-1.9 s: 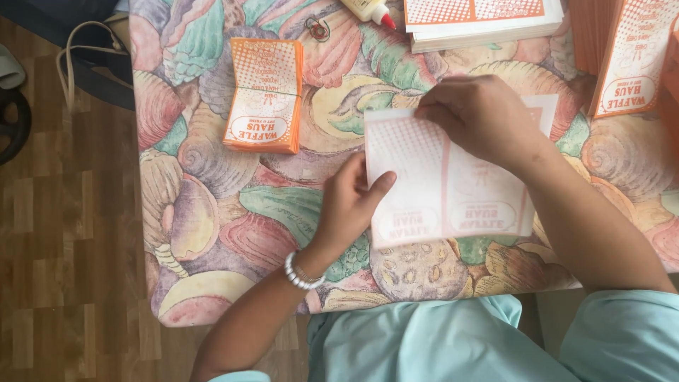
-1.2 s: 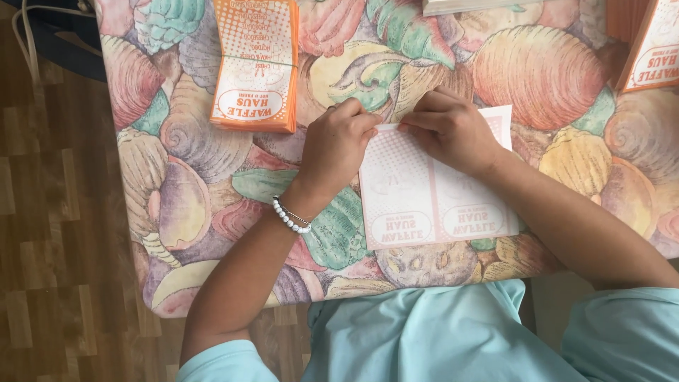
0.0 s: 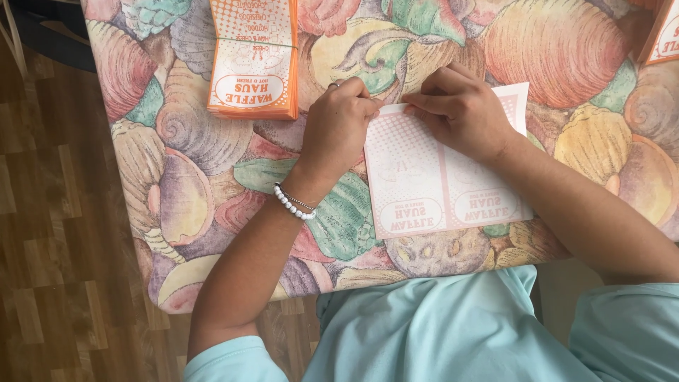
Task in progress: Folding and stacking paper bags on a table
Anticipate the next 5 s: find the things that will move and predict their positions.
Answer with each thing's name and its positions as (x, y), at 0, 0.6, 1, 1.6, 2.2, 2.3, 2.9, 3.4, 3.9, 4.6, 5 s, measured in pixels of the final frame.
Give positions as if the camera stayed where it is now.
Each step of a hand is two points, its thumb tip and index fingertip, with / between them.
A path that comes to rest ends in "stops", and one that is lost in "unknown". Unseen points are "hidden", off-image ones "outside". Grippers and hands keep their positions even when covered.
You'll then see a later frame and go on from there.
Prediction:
left hand: (377, 111)/(384, 106) (374, 113)/(381, 109) (375, 110)/(384, 106) (377, 109)/(385, 100) (375, 109)/(384, 102) (377, 109)/(381, 105) (386, 117)/(391, 117) (388, 123)/(404, 121) (392, 122)/(396, 122) (390, 125)/(389, 126) (388, 127)/(389, 127)
right hand: (409, 106)/(403, 98) (433, 103)/(429, 95) (516, 83)/(500, 86) (513, 86)/(497, 87) (508, 83)/(501, 87) (506, 87)/(503, 93) (505, 113)/(486, 112) (504, 115)/(457, 109) (502, 117)/(453, 109) (489, 123)/(442, 114) (448, 127)/(432, 119)

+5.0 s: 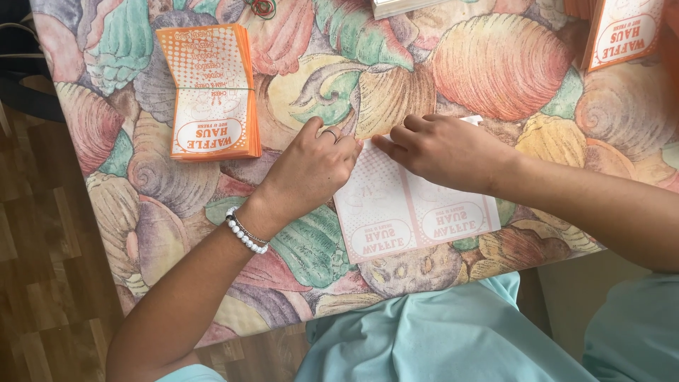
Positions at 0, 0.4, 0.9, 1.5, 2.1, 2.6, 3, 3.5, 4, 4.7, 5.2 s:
left hand: (347, 156)/(348, 155) (349, 155)/(349, 154) (344, 154)/(337, 155) (356, 173)/(366, 141) (352, 177)/(366, 140) (357, 176)/(377, 135) (362, 171)/(384, 138) (371, 165)/(384, 133) (379, 171)/(398, 130) (381, 165)/(401, 130) (358, 170)/(375, 140)
right hand: (404, 150)/(388, 143) (404, 149)/(384, 139) (404, 149)/(384, 140) (419, 144)/(406, 138) (428, 142)/(412, 137) (426, 143)/(409, 136) (432, 139)/(421, 133) (443, 135)/(436, 131) (458, 127)/(456, 126) (481, 126)/(478, 122) (450, 138)/(443, 135)

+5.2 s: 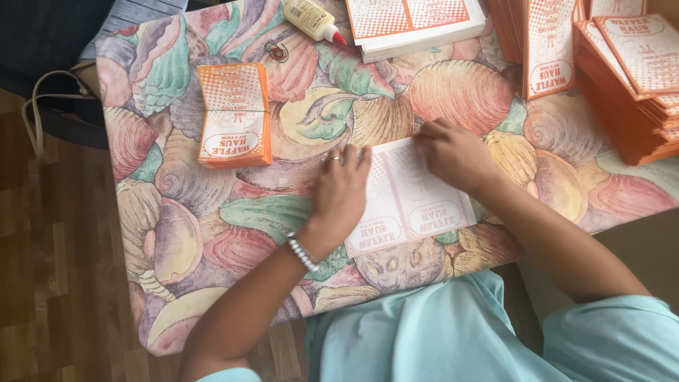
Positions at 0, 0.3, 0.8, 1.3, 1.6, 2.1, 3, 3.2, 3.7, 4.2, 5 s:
white and orange Waffle Haus paper bag sheet: (401, 192) (398, 194) (399, 192) (399, 197) (442, 138) (402, 111) (403, 161) (392, 166) (383, 194) stops
left hand: (352, 177)/(366, 152) (341, 177)/(349, 153) (342, 175)/(348, 158) (401, 177)/(396, 144) (405, 128)/(394, 124) (364, 133)/(368, 122) (371, 157)/(368, 168) (372, 171)/(373, 177) (336, 175)/(326, 154) (341, 177)/(322, 149) (339, 178)/(322, 150)
right hand: (426, 152)/(421, 151) (406, 152)/(404, 152) (436, 144)/(432, 147) (452, 125)/(439, 119) (520, 70)/(493, 79) (406, 119)/(419, 72) (336, 95)/(339, 90) (335, 106)/(340, 105) (329, 139)/(330, 136) (332, 143)/(331, 139) (347, 155)/(351, 156)

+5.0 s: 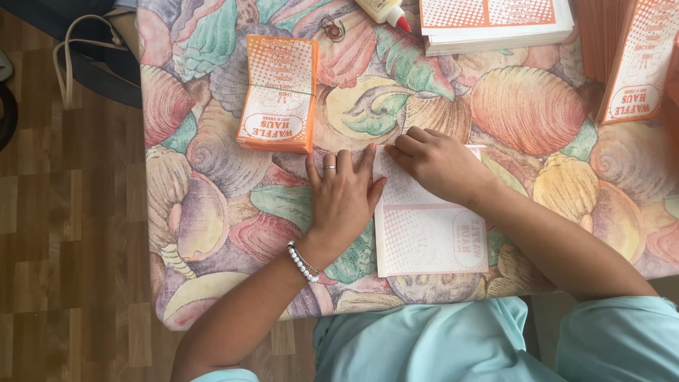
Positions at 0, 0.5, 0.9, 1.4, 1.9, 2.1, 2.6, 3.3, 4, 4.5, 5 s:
left hand: (385, 179)/(371, 147) (384, 179)/(370, 143) (386, 179)/(373, 144) (387, 178)/(368, 140) (384, 177)/(396, 141) (387, 176)/(395, 143) (389, 178)/(401, 142) (388, 175)/(405, 143) (391, 170)/(416, 142) (389, 170)/(412, 141) (390, 160)/(398, 146)
right hand: (398, 157)/(402, 158) (395, 155)/(401, 158) (395, 152)/(400, 155) (396, 151)/(396, 154) (471, 141)/(461, 141) (474, 142)/(466, 144) (463, 150)/(452, 148) (469, 155)/(441, 144) (466, 152)/(455, 149) (494, 148)/(483, 142) (482, 154)/(481, 156)

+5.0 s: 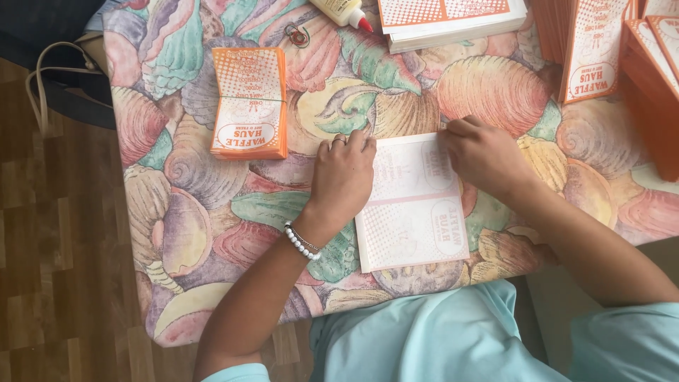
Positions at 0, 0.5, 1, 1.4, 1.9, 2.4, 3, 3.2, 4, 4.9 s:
white and orange Waffle Haus paper bag sheet: (410, 199) (409, 200) (409, 189) (419, 156) (425, 132) (414, 154) (429, 141) (447, 137) (434, 155) (400, 156)
left hand: (363, 158)/(371, 144) (373, 158)/(369, 142) (375, 148)/(370, 139) (364, 128)/(353, 109) (364, 137)/(364, 126) (361, 130)/(356, 121) (425, 139)/(373, 62) (417, 148)/(410, 117) (401, 137)/(404, 120) (382, 127)/(397, 123)
right hand: (453, 144)/(452, 147) (418, 154)/(417, 155) (432, 133)/(443, 81) (444, 135)/(451, 85) (446, 125)/(455, 106) (456, 141)/(447, 123) (425, 135)/(438, 67) (444, 131)/(461, 84) (431, 148)/(446, 128) (414, 180)/(425, 156)

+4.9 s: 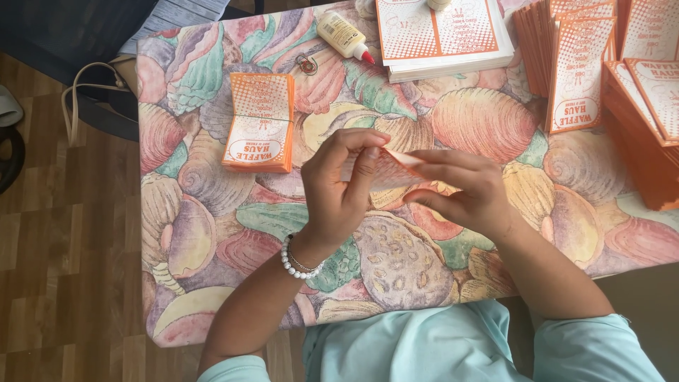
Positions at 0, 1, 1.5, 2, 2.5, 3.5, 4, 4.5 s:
white and orange Waffle Haus paper bag sheet: (387, 170) (393, 166) (398, 169) (424, 188) (427, 187) (425, 191) (413, 180) (393, 148)
left hand: (369, 143)/(383, 140) (367, 135)/(369, 129) (371, 140)/(369, 133) (383, 153)/(385, 150) (391, 153)/(388, 144) (386, 148)/(382, 148) (373, 144)/(371, 144) (342, 143)/(337, 144)
right hand: (402, 194)/(412, 171) (437, 153)/(443, 140) (448, 147)/(454, 143) (466, 140)/(473, 134) (464, 131)/(469, 124) (459, 133)/(465, 124) (379, 171)/(393, 153) (379, 156)/(377, 160)

